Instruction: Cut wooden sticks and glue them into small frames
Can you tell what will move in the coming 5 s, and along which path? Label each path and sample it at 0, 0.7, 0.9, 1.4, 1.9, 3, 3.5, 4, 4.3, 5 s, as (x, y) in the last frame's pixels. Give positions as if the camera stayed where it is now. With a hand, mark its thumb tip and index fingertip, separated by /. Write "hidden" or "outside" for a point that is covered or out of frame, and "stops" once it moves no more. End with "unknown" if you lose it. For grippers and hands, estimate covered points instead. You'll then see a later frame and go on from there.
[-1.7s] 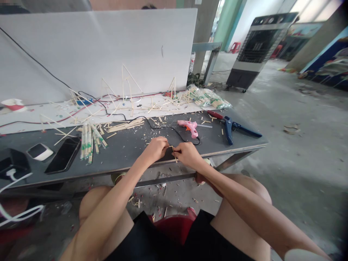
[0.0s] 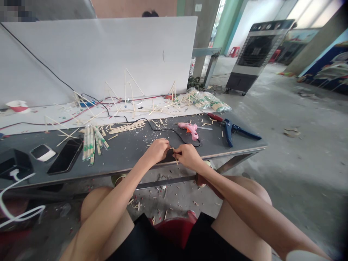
short wooden stick: hidden hidden hidden hidden hidden hidden (156, 145) (153, 144) (152, 137) (147, 133)
left hand: (169, 149)/(168, 154) (169, 148)/(168, 154) (169, 148)/(168, 154) (169, 148)/(168, 154) (168, 148)/(168, 154) (161, 136)/(162, 140) (155, 149)/(152, 150) (149, 145)/(149, 147) (150, 138)/(152, 141) (149, 134)/(150, 135)
right hand: (175, 155)/(176, 159) (175, 154)/(176, 159) (175, 154)/(176, 159) (175, 154)/(176, 159) (175, 154)/(176, 159) (182, 143)/(179, 144) (220, 118)/(217, 121) (223, 131)/(236, 128) (198, 123)/(202, 136) (181, 127)/(182, 129)

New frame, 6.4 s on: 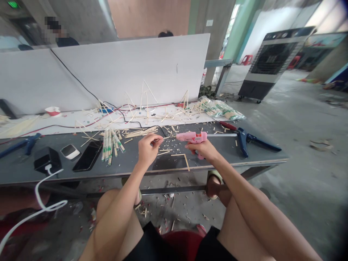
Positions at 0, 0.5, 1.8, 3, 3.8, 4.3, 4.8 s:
pink hot glue gun: (193, 138) (194, 137) (206, 133) stops
short wooden stick: (166, 138) (167, 138) (163, 135) (192, 153) (190, 153) stops
left hand: (163, 139)/(163, 140) (164, 139)/(164, 140) (165, 137)/(166, 137) (178, 154)/(180, 154) stops
right hand: (186, 146)/(190, 147) (187, 146)/(190, 147) (201, 134)/(204, 135) (196, 152)/(192, 155) stops

